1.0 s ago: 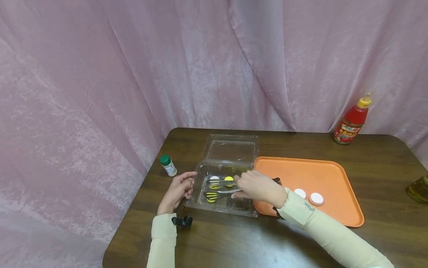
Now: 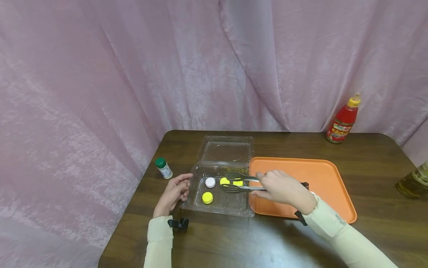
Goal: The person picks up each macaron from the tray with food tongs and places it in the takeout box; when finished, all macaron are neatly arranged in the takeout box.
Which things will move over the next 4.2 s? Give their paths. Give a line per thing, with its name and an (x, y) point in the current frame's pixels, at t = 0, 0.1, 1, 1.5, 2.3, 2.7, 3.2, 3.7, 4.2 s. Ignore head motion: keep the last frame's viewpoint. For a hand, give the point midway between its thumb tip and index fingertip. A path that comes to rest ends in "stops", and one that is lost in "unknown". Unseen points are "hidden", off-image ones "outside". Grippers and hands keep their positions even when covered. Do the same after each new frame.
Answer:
metal food tongs: (259, 184) (264, 184) (305, 187) (324, 194) (329, 198) (326, 197) (320, 191) (310, 183) (296, 175)
pale pink macaron: (293, 194) (293, 194) (293, 194) (293, 194) (294, 194) (290, 193) (284, 188) (274, 182) (261, 176)
right hand: (256, 189) (259, 190) (298, 193) (315, 198) (322, 202) (318, 201) (313, 196) (302, 188) (290, 182)

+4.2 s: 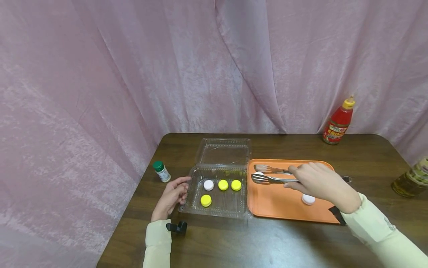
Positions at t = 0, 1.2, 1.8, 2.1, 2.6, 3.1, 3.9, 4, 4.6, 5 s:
metal food tongs: (294, 176) (256, 186) (247, 192) (247, 192) (248, 192) (258, 188) (286, 185) (290, 187) (319, 196) (335, 206)
pale pink macaron: (259, 177) (224, 190) (220, 199) stops
right hand: (288, 183) (252, 193) (244, 198) (243, 199) (243, 197) (253, 193) (279, 190) (283, 190) (312, 202) (326, 208)

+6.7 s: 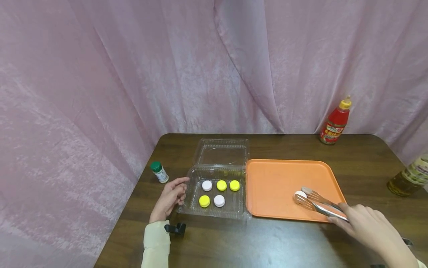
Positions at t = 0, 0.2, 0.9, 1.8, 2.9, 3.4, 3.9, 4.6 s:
metal food tongs: (340, 213) (334, 209) (309, 194) (274, 187) (254, 190) (253, 189) (260, 189) (273, 184)
pale pink macaron: (300, 197) (296, 195) (270, 185) (237, 183) (231, 199) stops
right hand: (331, 216) (327, 214) (301, 200) (270, 193) (252, 197) (252, 196) (256, 197) (266, 188)

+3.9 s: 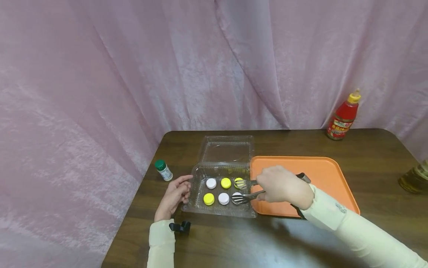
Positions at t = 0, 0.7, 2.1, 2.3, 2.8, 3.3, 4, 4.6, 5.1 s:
metal food tongs: (264, 188) (279, 182) (331, 175) (347, 175) (370, 181) (376, 186) (379, 194) stops
right hand: (260, 195) (271, 187) (323, 176) (339, 174) (360, 177) (369, 182) (373, 193) (371, 196) (368, 184)

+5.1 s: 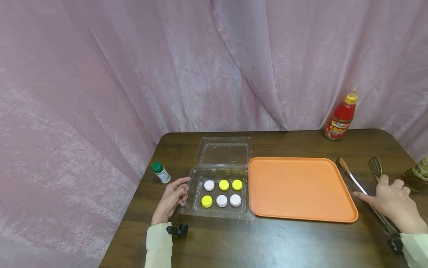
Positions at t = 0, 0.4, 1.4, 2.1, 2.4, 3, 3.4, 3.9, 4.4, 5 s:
clear plastic takeout box: (221, 180) (221, 180) (221, 180) (221, 180) (221, 180) (221, 177) (221, 175) (220, 179) (219, 186) (218, 189)
left hand: (187, 184) (187, 184) (187, 184) (187, 185) (187, 184) (187, 184) (187, 185) (185, 187) (181, 187) (175, 188)
right hand: (366, 185) (344, 169) (266, 148) (250, 157) (249, 157) (250, 154) (250, 151) (250, 155) (249, 167) (250, 185)

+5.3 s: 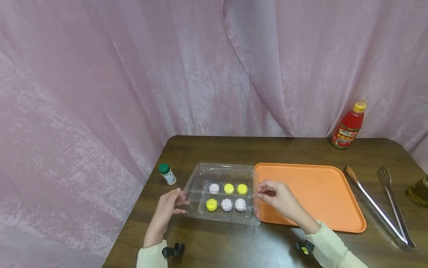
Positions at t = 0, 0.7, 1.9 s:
left hand: (181, 194) (184, 201) (187, 201)
right hand: (255, 194) (259, 203) (253, 214)

